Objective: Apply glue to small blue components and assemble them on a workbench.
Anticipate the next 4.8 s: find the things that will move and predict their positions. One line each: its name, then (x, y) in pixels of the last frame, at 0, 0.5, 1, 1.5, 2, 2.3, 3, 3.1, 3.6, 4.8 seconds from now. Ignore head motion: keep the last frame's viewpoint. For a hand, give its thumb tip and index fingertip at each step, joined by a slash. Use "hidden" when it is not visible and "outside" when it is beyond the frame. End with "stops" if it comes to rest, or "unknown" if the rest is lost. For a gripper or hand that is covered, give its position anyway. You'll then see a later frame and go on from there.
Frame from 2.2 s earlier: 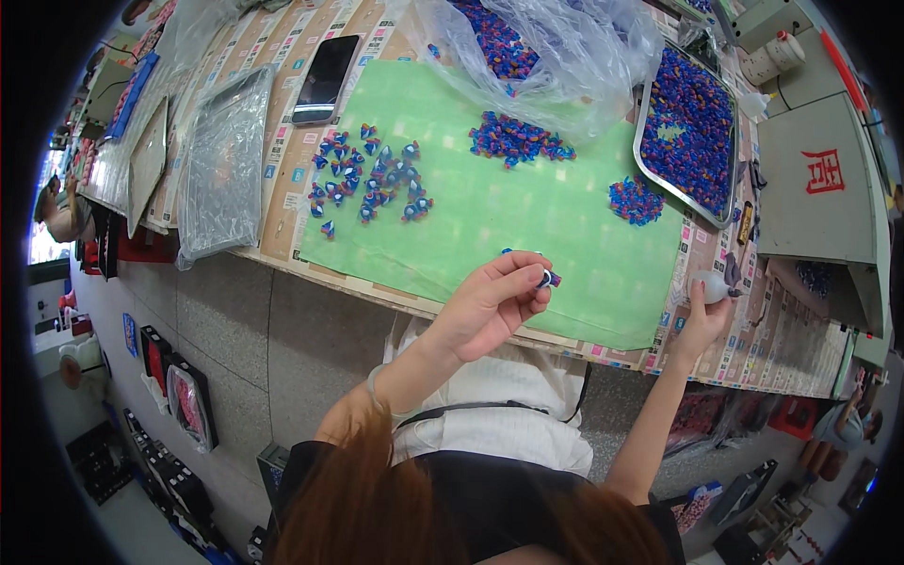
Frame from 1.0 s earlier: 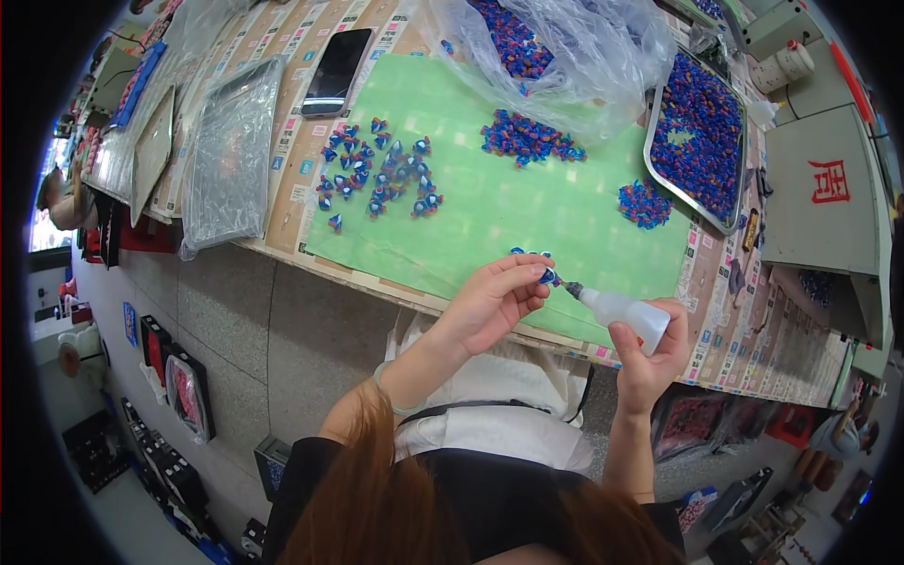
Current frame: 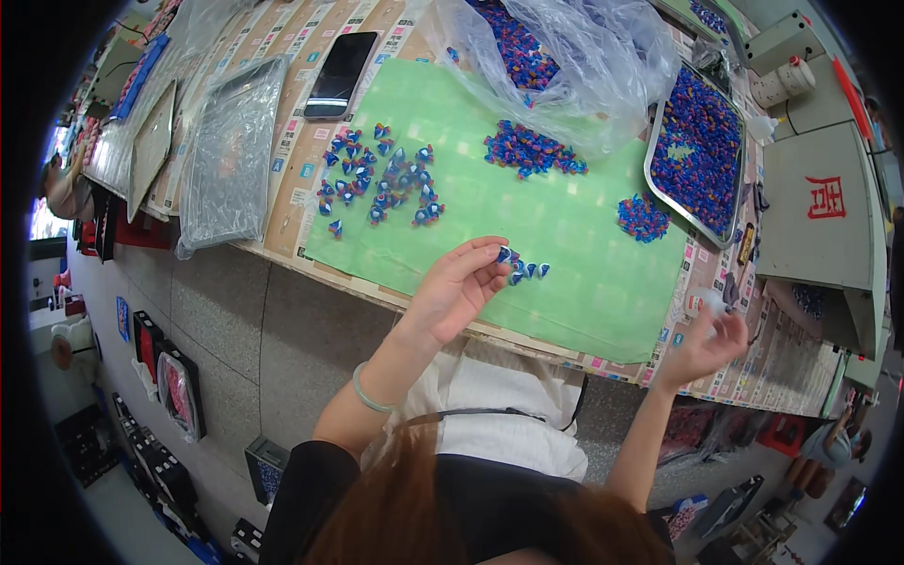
blue and white cone component: (506, 256) (498, 260) (546, 275) (546, 276) (553, 288) (552, 291) (563, 299) (562, 300) (579, 303) (580, 305)
tiny blue and red piece: hidden hidden (557, 285) (563, 291) (555, 293) (555, 295) (565, 301) (565, 301) (585, 298) (583, 308)
left hand: (489, 251)/(501, 242) (483, 257)/(495, 248) (534, 273)/(543, 264) (536, 275)/(544, 265) (539, 287)/(549, 276) (538, 294)/(549, 286) (547, 310)/(560, 291) (547, 311)/(560, 292) (557, 314)/(571, 292) (559, 318)/(577, 287)
right hand: (706, 304)/(725, 301) (587, 195)/(590, 184) (573, 289)/(565, 276) (575, 294)/(571, 283) (567, 297)/(567, 297) (564, 300)/(566, 300) (574, 306)/(576, 304) (574, 308)/(576, 306) (578, 318)/(590, 313) (597, 313)/(596, 306)

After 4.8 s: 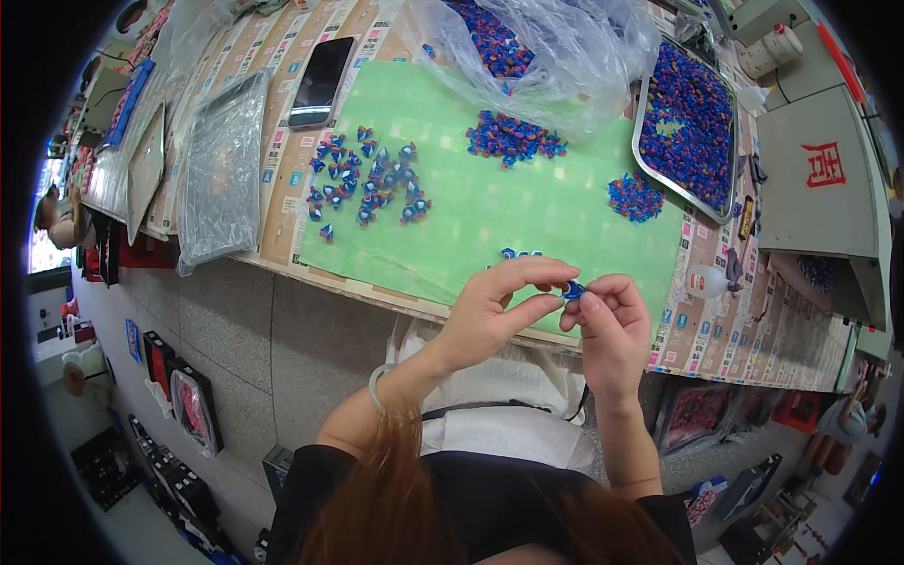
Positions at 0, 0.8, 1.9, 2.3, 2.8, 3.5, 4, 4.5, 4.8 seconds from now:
white plastic glue bottle: (706, 281) (706, 281) (638, 325) (630, 327) (654, 318) (718, 287) stops
blue and white cone component: (572, 291) hidden (456, 203) stops
blue and white cone component: (508, 254) (508, 254) (537, 273) (547, 280) (549, 281) (539, 270) (533, 273) (554, 282) (553, 277)
tiny blue and red piece: hidden hidden hidden hidden hidden hidden (617, 239) (559, 284) (559, 280)
left hand: (551, 305)/(567, 273) (442, 213)/(436, 197) unknown
right hand: (591, 298)/(589, 291) (696, 316)/(715, 310) (630, 343)/(660, 316) (612, 345)/(649, 323) (639, 335)/(667, 318) (671, 260)/(677, 253) (621, 241)/(623, 237) (571, 289)/(569, 284) (569, 288)/(569, 284)

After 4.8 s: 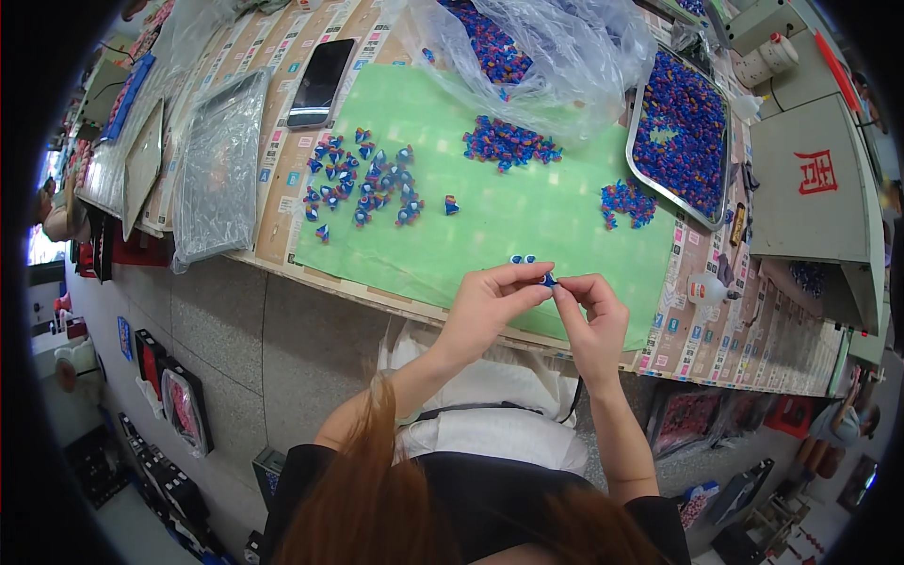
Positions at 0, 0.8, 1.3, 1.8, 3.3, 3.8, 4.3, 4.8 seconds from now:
white plastic glue bottle: (708, 290) (708, 290) (708, 290) (708, 290) (620, 313) (607, 312) (662, 298) (694, 286)
blue and white cone component: (547, 280) (554, 289) (560, 298) (559, 299) (528, 274) (530, 279) (525, 272) (485, 245)
tiny blue and red piece: (552, 282) (560, 291) (564, 304) (566, 300) (537, 278) (539, 284) (534, 277) (496, 248)
left hand: (541, 291)/(550, 269) (545, 303)/(557, 277) (548, 312)/(559, 284) (548, 306)/(558, 286) (514, 269)/(522, 263) (518, 273)/(526, 267) (510, 266)/(518, 261) (470, 242)/(478, 234)
right hand: (562, 291)/(562, 287) (572, 289)/(567, 290) (575, 309)/(577, 294) (573, 309)/(570, 295) (608, 329)/(642, 307) (595, 323)/(627, 306) (666, 309)/(678, 299) (693, 288)/(711, 285)

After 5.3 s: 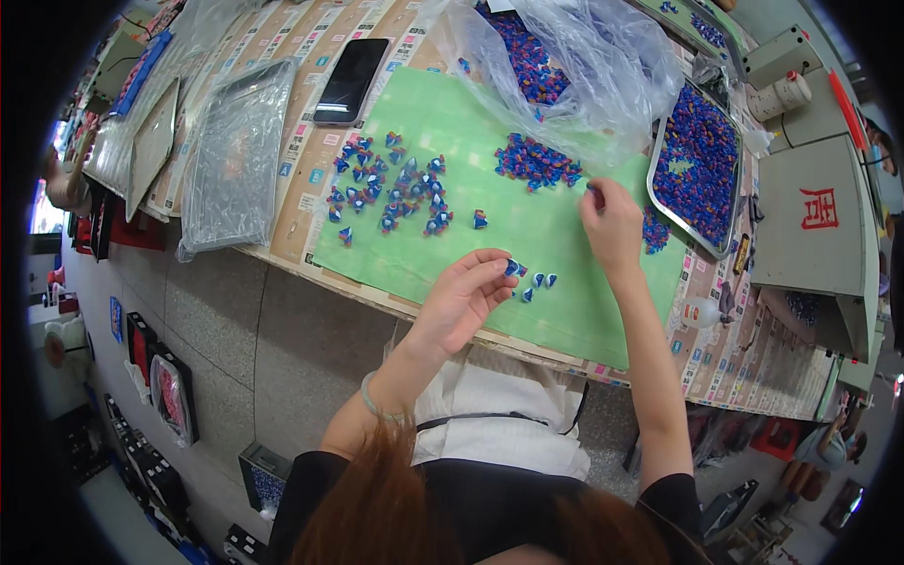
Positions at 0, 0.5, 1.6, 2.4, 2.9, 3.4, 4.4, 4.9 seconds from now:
blue and white cone component: (513, 267) (562, 289) (575, 304) (584, 312) (591, 311) (588, 316) (494, 216) (444, 161)
tiny blue and red piece: (521, 271) (566, 286) (575, 298) (584, 303) (592, 304) (589, 308) hidden hidden
tiny blue and red piece: (589, 185) (565, 297) (571, 307) (579, 318) (585, 316) (580, 321) hidden hidden
left hand: (497, 264)/(504, 256) (545, 287)/(551, 278) (554, 307)/(562, 298) (559, 320)/(572, 305) (565, 321)/(583, 300) (560, 325)/(577, 304) (492, 226)/(492, 212) (540, 274)/(542, 259)
right hand: (593, 194)/(596, 185) (579, 299)/(579, 299) (577, 311)/(580, 313) (579, 323)/(589, 321) (589, 324)/(600, 319) (584, 328)/(594, 323) (626, 323)/(634, 303) (700, 304)/(721, 303)

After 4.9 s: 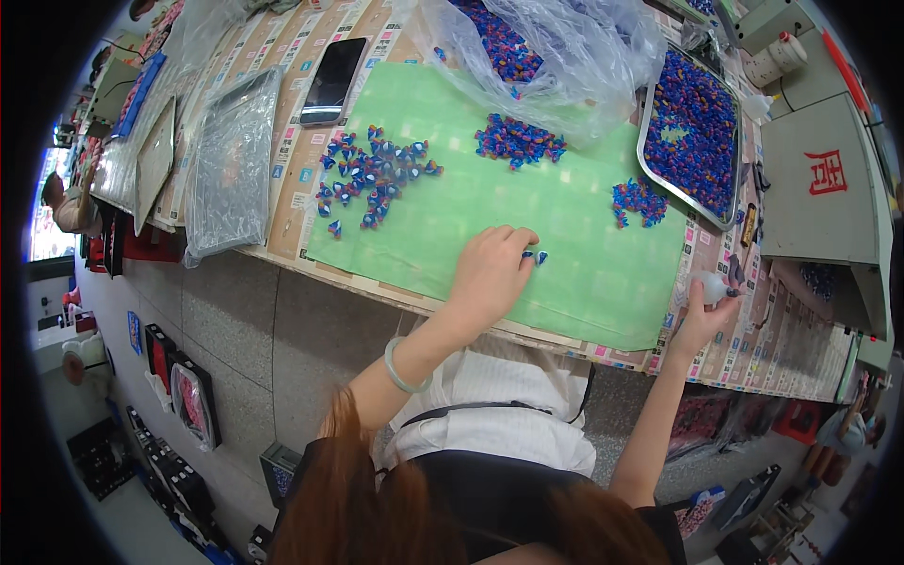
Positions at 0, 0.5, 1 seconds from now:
white plastic glue bottle: (710, 287) (655, 297) (622, 320)
blue and white cone component: (527, 256) (543, 259) (543, 269)
left hand: (529, 254)/(530, 238) (530, 260)/(544, 250) (531, 266)/(542, 259)
right hand: (705, 279)/(728, 276) (644, 310)/(656, 278) (602, 338)/(642, 319)

